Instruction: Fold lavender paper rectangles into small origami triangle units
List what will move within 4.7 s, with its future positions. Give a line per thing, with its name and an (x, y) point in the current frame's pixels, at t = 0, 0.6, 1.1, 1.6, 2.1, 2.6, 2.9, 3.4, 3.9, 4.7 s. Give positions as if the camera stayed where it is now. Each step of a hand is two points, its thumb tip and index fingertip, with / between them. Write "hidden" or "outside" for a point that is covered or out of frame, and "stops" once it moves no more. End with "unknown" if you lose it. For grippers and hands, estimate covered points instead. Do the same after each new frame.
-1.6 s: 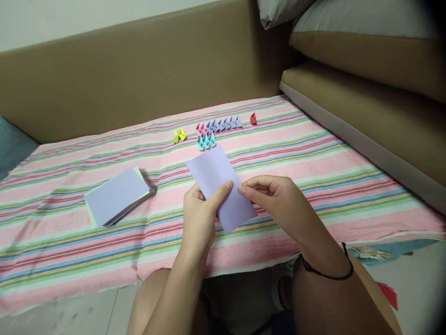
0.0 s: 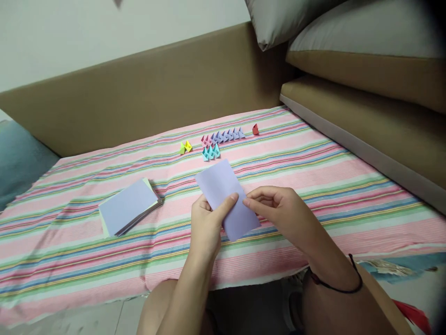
lavender paper rectangle: (228, 199) (224, 196) (230, 205) (233, 207) (241, 200) (238, 204) (236, 204) (242, 206) (240, 213) (237, 212)
left hand: (239, 193)/(233, 194) (234, 194)/(226, 196) (239, 200)/(233, 200) (242, 202)/(237, 201) (227, 198)/(221, 196) (235, 199)/(233, 193) (238, 199)/(236, 194) (236, 196)/(232, 199) (221, 191)/(219, 192) (214, 188)/(219, 199)
right hand: (244, 202)/(243, 206) (244, 199)/(241, 204) (243, 201)/(241, 205) (243, 202)/(244, 206) (251, 193)/(252, 197) (247, 198)/(248, 200) (244, 205)/(245, 200) (250, 195)/(250, 202) (245, 202)/(248, 208) (243, 200)/(245, 205)

